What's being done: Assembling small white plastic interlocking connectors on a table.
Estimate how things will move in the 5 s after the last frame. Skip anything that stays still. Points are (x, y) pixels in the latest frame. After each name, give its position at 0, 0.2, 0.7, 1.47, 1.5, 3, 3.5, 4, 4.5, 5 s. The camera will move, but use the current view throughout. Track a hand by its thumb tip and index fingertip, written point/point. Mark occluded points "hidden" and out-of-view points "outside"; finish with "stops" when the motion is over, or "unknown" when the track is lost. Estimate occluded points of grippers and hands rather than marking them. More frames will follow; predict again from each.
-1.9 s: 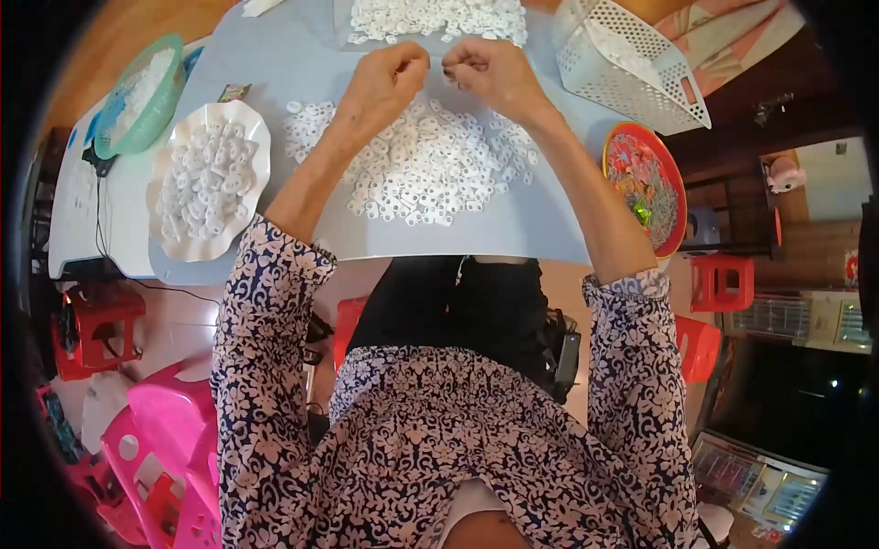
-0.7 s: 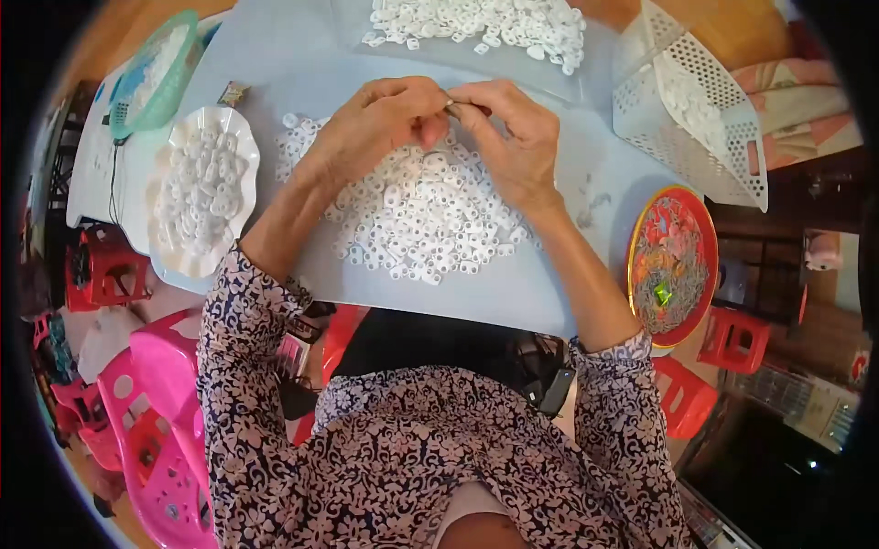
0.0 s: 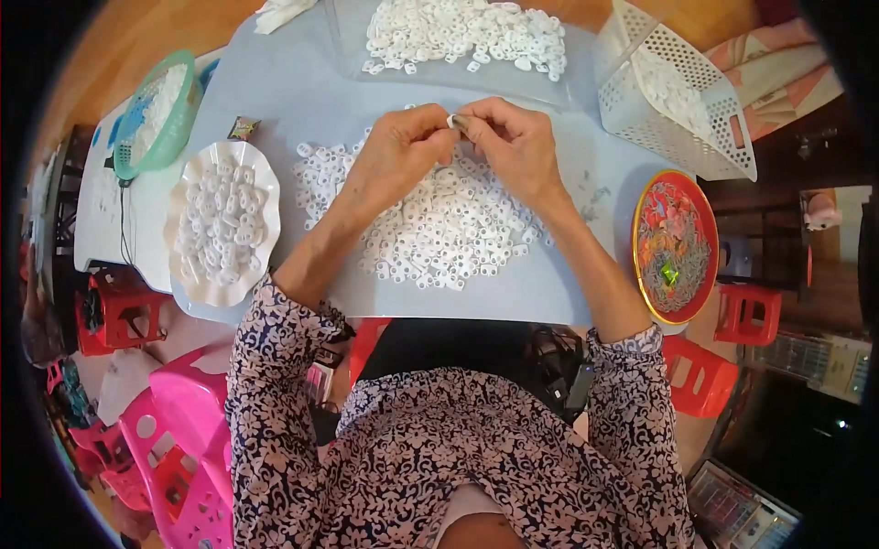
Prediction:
small white plastic connector base: (452, 121) (452, 121) (452, 117) (415, 87) (415, 88) (458, 125) (468, 141) stops
left hand: (448, 126)/(452, 142) (451, 131)/(447, 152) (444, 121)/(448, 136) (407, 88)/(420, 102) (410, 89)/(421, 103) (447, 129)/(446, 144) (460, 143)/(460, 158) stops
right hand: (464, 124)/(460, 121) (469, 123)/(462, 123) (467, 118)/(460, 118) (476, 129)/(478, 133) (476, 132)/(478, 136) (566, 193)/(570, 189) (484, 140)/(474, 132) (484, 143)/(482, 120) stops

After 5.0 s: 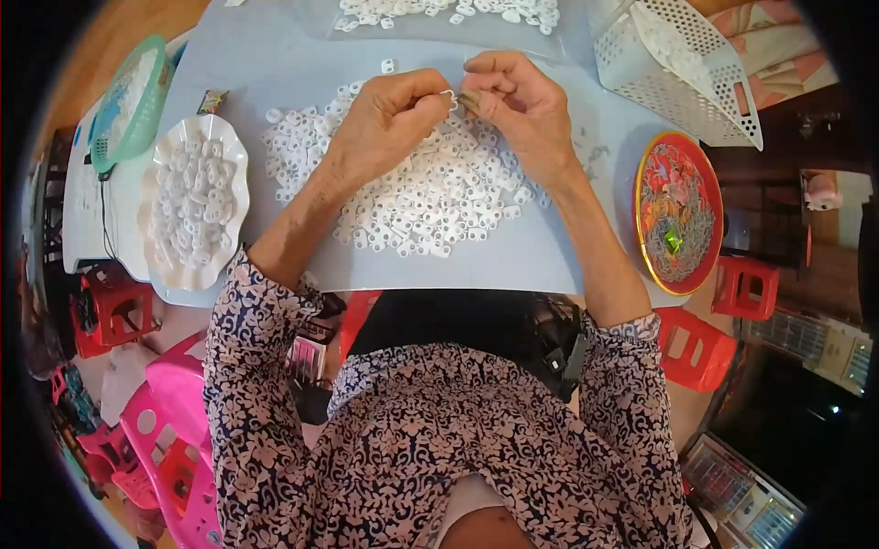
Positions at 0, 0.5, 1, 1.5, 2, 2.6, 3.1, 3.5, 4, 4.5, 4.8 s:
small white plastic connector base: (450, 100) (454, 101) (456, 99) (461, 97) (457, 102) (462, 101) (462, 95) (461, 97) (459, 94) (485, 87) (473, 76)
left hand: (441, 99)/(438, 116) (441, 102)/(439, 119) (446, 104)/(445, 118) (448, 105)/(447, 116) (447, 105)/(444, 121) (452, 101)/(452, 124) (457, 103)/(458, 120) (450, 103)/(450, 121) (450, 98)/(448, 119) (454, 96)/(463, 109) (458, 92)/(462, 108)
right hand: (469, 96)/(468, 70) (469, 98)/(461, 93) (470, 93)/(466, 79) (473, 89)/(467, 94) (475, 97)/(464, 85) (476, 90)/(468, 88) (469, 80)/(470, 95) (473, 85)/(468, 93) (472, 80)/(469, 97) (483, 77)/(476, 86) (483, 76)/(477, 81)

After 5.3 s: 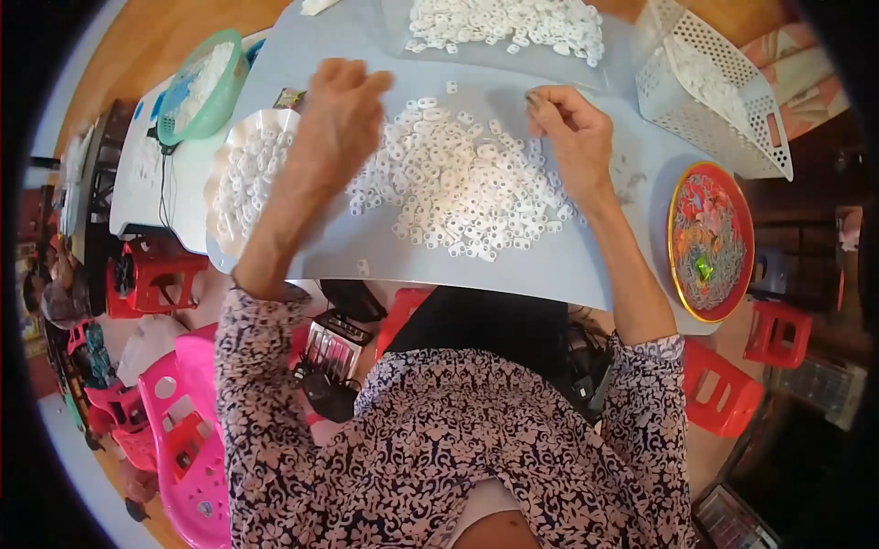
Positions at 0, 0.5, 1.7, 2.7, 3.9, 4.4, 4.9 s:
white plastic connector cap with holes: hidden hidden (514, 90) (525, 96) (530, 116) stops
left hand: (393, 100)/(410, 82) (370, 108)/(371, 104) (502, 88)/(507, 119) (511, 94)/(511, 120) (515, 105)/(502, 130) stops
right hand: (538, 103)/(534, 101) (528, 110)/(522, 110) (536, 108)/(533, 90) (527, 112)/(527, 86) (517, 124)/(530, 108) (519, 126)/(531, 113) (534, 112)/(523, 105)

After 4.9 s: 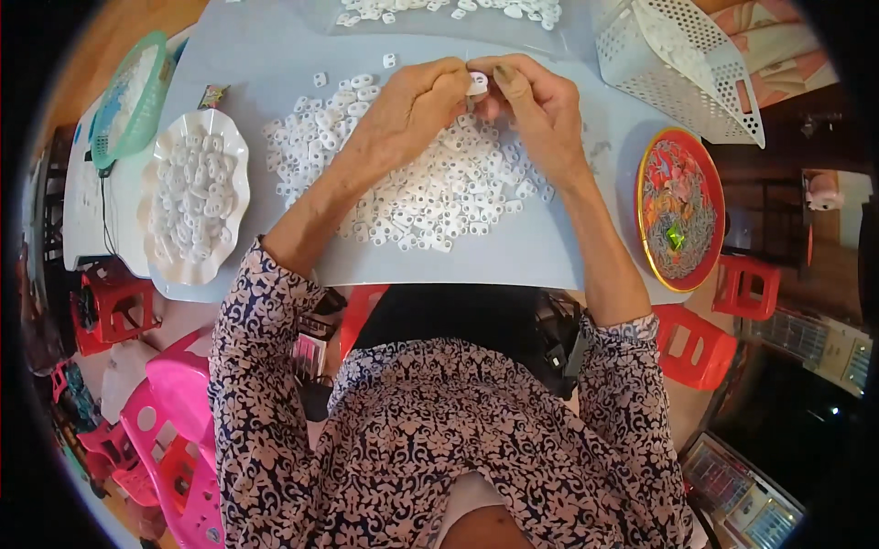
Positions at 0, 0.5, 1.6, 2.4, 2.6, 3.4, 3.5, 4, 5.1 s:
small white plastic connector base: (477, 85) (494, 66) hidden hidden hidden hidden hidden hidden hidden
white plastic connector cap with holes: (477, 82) (494, 64) hidden hidden hidden hidden hidden hidden hidden
small white plastic connector base: hidden hidden hidden (419, 71) (437, 49) (450, 58) (450, 58) (418, 36) (446, 72)
left hand: (460, 77)/(451, 107) (458, 82)/(453, 100) outside/(362, 3) (374, 10)/(389, 29) (404, 36)/(412, 56) (436, 56)/(448, 71) (438, 59)/(451, 70) (417, 45)/(431, 53) (436, 71)/(441, 82)
right hand: (487, 80)/(474, 73) (501, 70)/(492, 64) (421, 85)/(414, 78) (426, 73)/(425, 69) (452, 56)/(451, 51) (472, 65)/(466, 57) (465, 66)/(462, 60) (470, 60)/(466, 62) (593, 121)/(591, 115)

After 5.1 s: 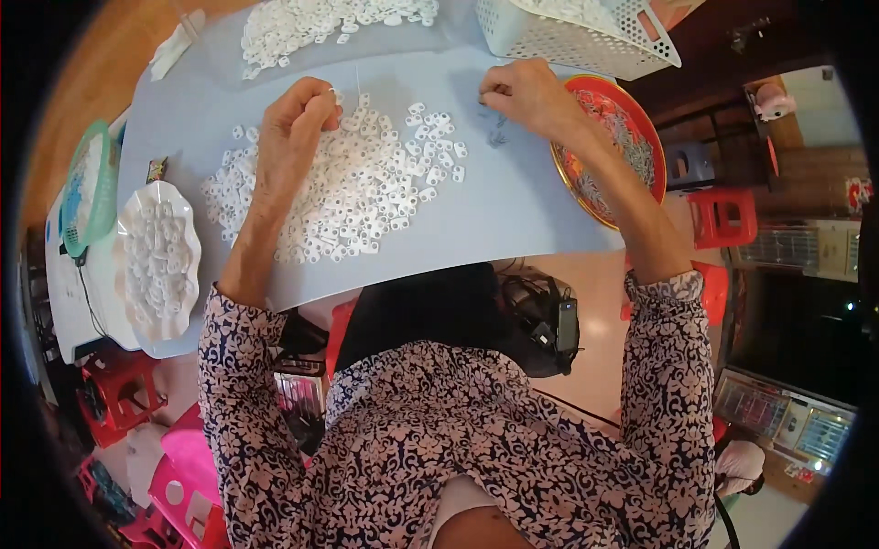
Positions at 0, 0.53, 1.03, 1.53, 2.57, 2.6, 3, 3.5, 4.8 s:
small white plastic connector base: (336, 95) (338, 96) (359, 102) (361, 105) (370, 108) (369, 108) (342, 117) (376, 93) (355, 106)
left hand: (327, 97)/(336, 105) (330, 97)/(339, 106) (345, 102)/(352, 112) (348, 108)/(354, 119) (359, 113)/(361, 122) (360, 112)/(362, 122) (349, 113)/(352, 116) stops
right hand: (492, 95)/(489, 91) (488, 108)/(486, 103) (397, 90)/(393, 89) (374, 95)/(365, 83) (372, 97)/(378, 102) (371, 96)/(379, 103) (372, 97)/(368, 103) (378, 91)/(379, 106) outside

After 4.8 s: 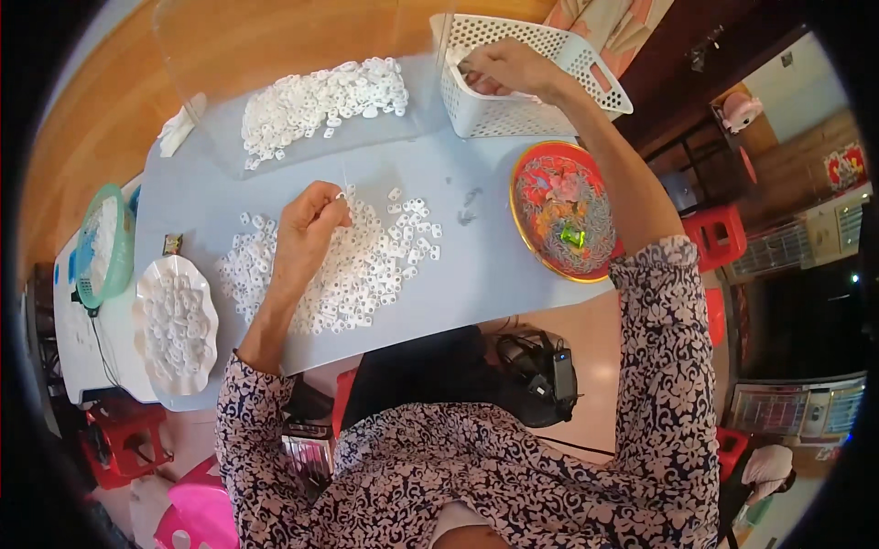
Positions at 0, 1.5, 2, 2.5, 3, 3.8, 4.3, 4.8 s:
small white plastic connector base: (342, 196) (323, 177) (333, 180) hidden hidden hidden (360, 159) (348, 178)
white plastic connector cap with holes: hidden hidden hidden hidden hidden (362, 169) (338, 166) (332, 165)
left hand: (340, 202)/(345, 204) (305, 178)/(316, 180) (326, 186)/(336, 186) (312, 169)/(318, 172) (324, 126)/(326, 128) (362, 175)/(352, 177) (332, 174)/(337, 181) (319, 166)/(334, 183)
right hand: (476, 56)/(463, 64) (357, 171)/(354, 171) (348, 185)/(341, 180) (377, 144)/(373, 148) (377, 143)/(373, 144) (385, 139)/(380, 136) (367, 155)/(355, 153) (355, 176)/(347, 158)

